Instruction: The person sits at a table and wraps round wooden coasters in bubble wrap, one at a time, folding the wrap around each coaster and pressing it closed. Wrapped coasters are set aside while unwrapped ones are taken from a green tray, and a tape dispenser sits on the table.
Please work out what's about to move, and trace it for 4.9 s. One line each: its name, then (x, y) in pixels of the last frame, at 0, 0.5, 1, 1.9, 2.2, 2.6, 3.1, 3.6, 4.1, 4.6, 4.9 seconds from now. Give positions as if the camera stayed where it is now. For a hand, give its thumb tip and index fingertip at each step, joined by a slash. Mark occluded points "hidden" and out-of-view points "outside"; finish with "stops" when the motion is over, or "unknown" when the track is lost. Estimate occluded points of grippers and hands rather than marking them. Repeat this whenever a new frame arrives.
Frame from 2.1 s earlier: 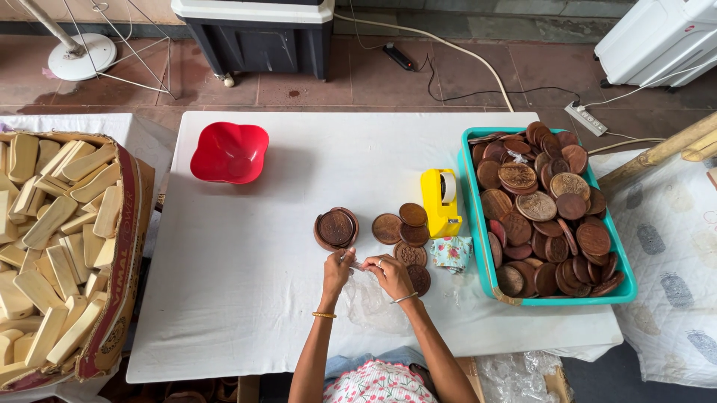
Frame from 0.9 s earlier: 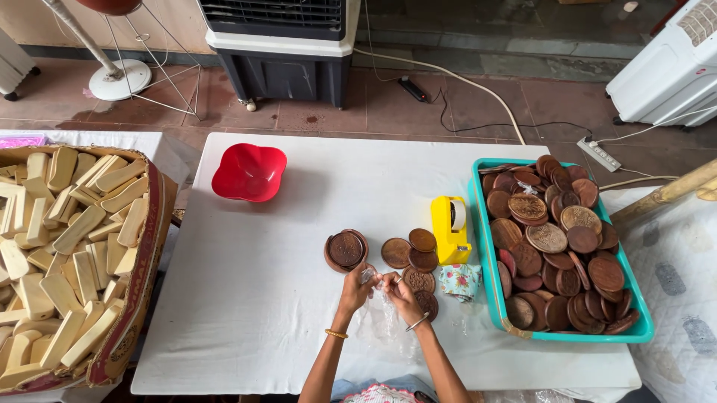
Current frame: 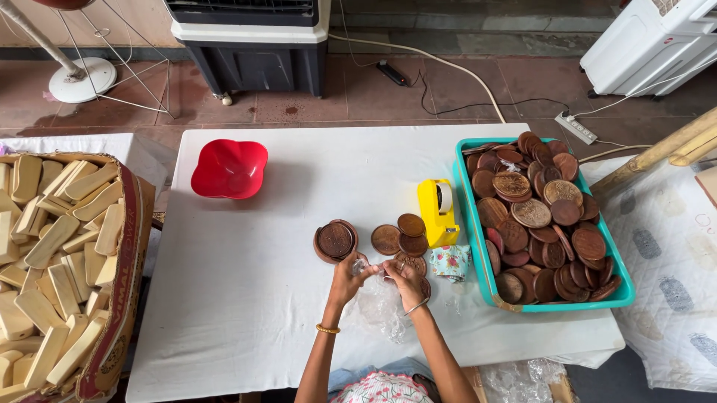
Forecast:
clear bubble wrap sheet: (378, 303) (378, 304) (372, 313) (379, 310) (381, 311) (379, 309) (379, 300) (383, 291) (367, 287) (370, 302) (395, 318)
left hand: (377, 265)/(366, 265) (383, 280)/(372, 271) (385, 293)/(391, 278) (358, 273)/(355, 267) (355, 269)/(351, 265) (365, 266)/(359, 261) (364, 276)/(360, 266) (348, 277)/(345, 269) (327, 261)/(328, 258) (318, 257)/(324, 270) (371, 265)/(365, 254)
right hand: (387, 263)/(382, 266) (387, 269)/(382, 269) (389, 273)/(387, 271) (457, 300)/(460, 302) (449, 307)/(457, 302) (411, 267)/(425, 244) (361, 293)/(368, 277) (381, 276)/(392, 269) (394, 258)/(393, 260) (399, 259)/(404, 254) (383, 273)/(391, 268)

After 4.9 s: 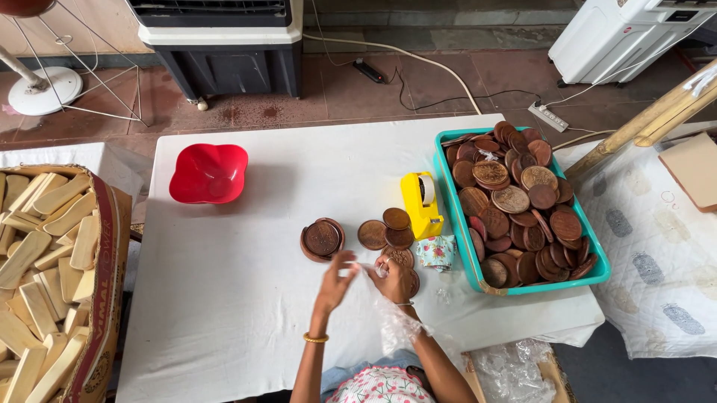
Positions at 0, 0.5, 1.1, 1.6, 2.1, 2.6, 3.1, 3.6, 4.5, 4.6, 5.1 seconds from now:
clear bubble wrap sheet: (383, 313) (376, 317) (364, 315) (361, 314) (355, 317) (362, 312) (368, 318) (378, 313) (385, 307) (384, 307) (392, 307)
left hand: (356, 263)/(349, 252) (355, 274)/(358, 273) (348, 263)/(352, 277) (358, 271)/(353, 283) (354, 265)/(353, 265) (360, 271)/(359, 268) (369, 281)/(374, 274) (367, 292)/(377, 276) (371, 288)/(381, 280) (374, 292)/(384, 284) (372, 294)/(383, 286)
right hand: (369, 270)/(376, 265) (362, 280)/(366, 259) (364, 268)/(364, 263) (371, 262)/(368, 258) (368, 263)/(363, 269) (372, 264)/(371, 266) (376, 262)/(378, 268) (380, 259)/(381, 267) (418, 266)/(405, 268) (401, 271)/(393, 270) (418, 259)/(415, 261)

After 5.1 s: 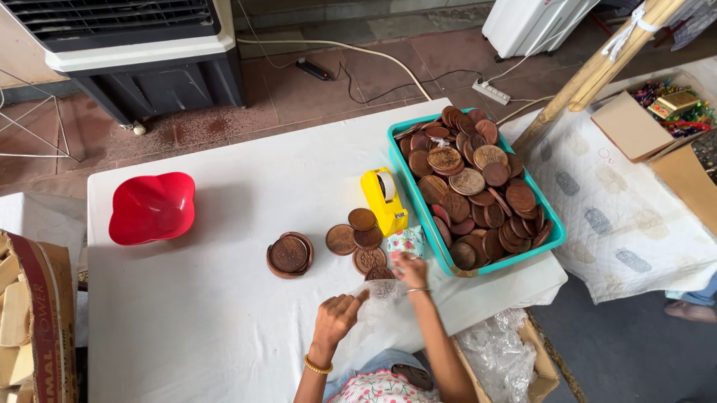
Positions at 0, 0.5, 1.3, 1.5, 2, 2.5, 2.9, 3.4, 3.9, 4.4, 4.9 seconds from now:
clear bubble wrap sheet: (375, 310) (360, 303) (338, 293) (337, 297) (349, 279) (342, 282) (323, 276) (322, 308) (300, 274) (304, 253) (292, 258)
left hand: (353, 301)/(363, 291) (334, 287)/(335, 282) (298, 274)/(308, 268) (295, 277)/(299, 265) (301, 285)/(297, 281) (322, 301)/(304, 282) (265, 300)/(261, 284) (310, 292)/(301, 282) (243, 264)/(234, 263) (247, 250)/(245, 240) (238, 245)/(227, 244)
right hand: (394, 255)/(392, 257) (426, 284)/(430, 287) (353, 281)/(364, 250) (325, 292)/(323, 268) (336, 263)/(342, 259) (352, 255)/(355, 246) (345, 236)/(347, 237) (322, 299)/(322, 278) (330, 230)/(337, 229) (320, 214)/(332, 215) (301, 231)/(306, 225)

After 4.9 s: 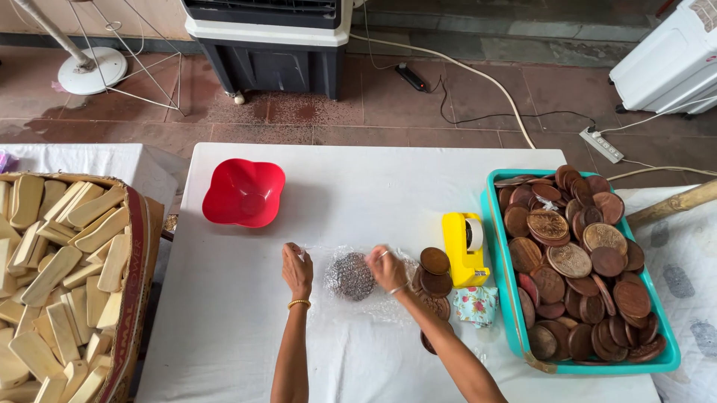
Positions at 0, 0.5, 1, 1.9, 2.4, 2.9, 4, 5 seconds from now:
clear bubble wrap sheet: (353, 282) (346, 286) (349, 297) (359, 334) (360, 334) (362, 331) (364, 333) (367, 325)
round wooden coaster set in holder: (352, 276) (353, 279) (355, 292) (360, 325) (362, 324) (360, 324) (360, 328) (360, 318)
left hand: (304, 253)/(295, 250) (300, 265)/(283, 252) (355, 292)/(344, 270) (366, 352)/(340, 297) (362, 365)/(341, 298) (355, 364)/(337, 297) (350, 364)/(335, 308) (346, 323)/(319, 308)
right hand: (368, 255)/(374, 250) (346, 304)/(351, 252) (359, 318)/(353, 268) (373, 362)/(367, 295) (376, 360)/(377, 291) (375, 353)/(375, 295) (375, 352)/(377, 299) (382, 315)/(392, 330)

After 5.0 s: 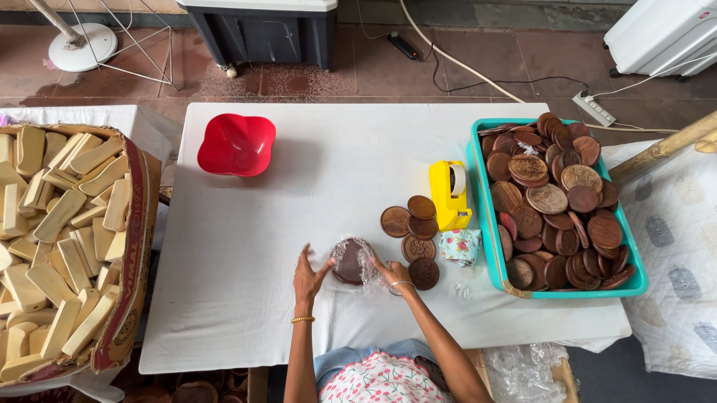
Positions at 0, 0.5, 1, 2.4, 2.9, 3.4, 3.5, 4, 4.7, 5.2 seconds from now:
clear bubble wrap sheet: (358, 266) (360, 269) (363, 269) (347, 268) (347, 271) (345, 274) (345, 275) (349, 271) (357, 274) (356, 273)
left hand: (337, 261)/(314, 251) (313, 263)/(314, 257) (315, 258)/(309, 253) (349, 268)/(350, 255) (348, 265)/(350, 258) (347, 262)/(342, 256) stops
right hand: (373, 258)/(383, 275) (375, 303)/(377, 252) (405, 250)/(405, 247) (331, 246)/(351, 229) (345, 248)/(344, 241) (350, 250)/(342, 246) (352, 249)/(344, 248) (361, 271)/(351, 258) (384, 270)/(379, 264) (388, 264)/(397, 248)

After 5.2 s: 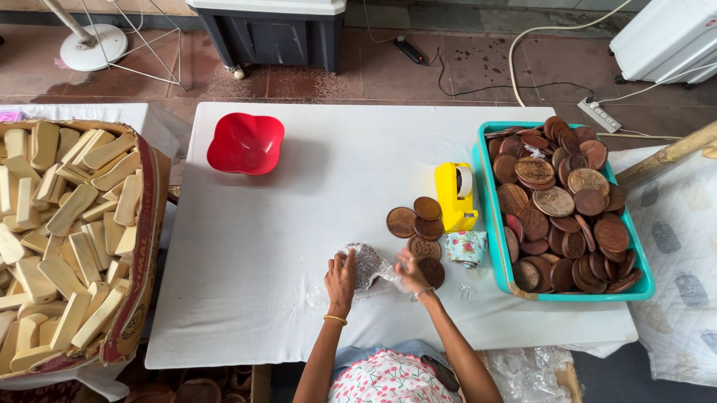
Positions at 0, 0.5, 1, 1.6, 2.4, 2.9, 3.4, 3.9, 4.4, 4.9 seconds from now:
right hand: (394, 262)/(402, 247) (387, 283)/(391, 276) (370, 271)/(375, 265) (369, 273)/(368, 245) (364, 260)/(365, 254) (369, 263)/(366, 263) (366, 264)/(369, 254) (361, 262)/(364, 260) (366, 267)/(367, 256) (363, 295)/(365, 280)

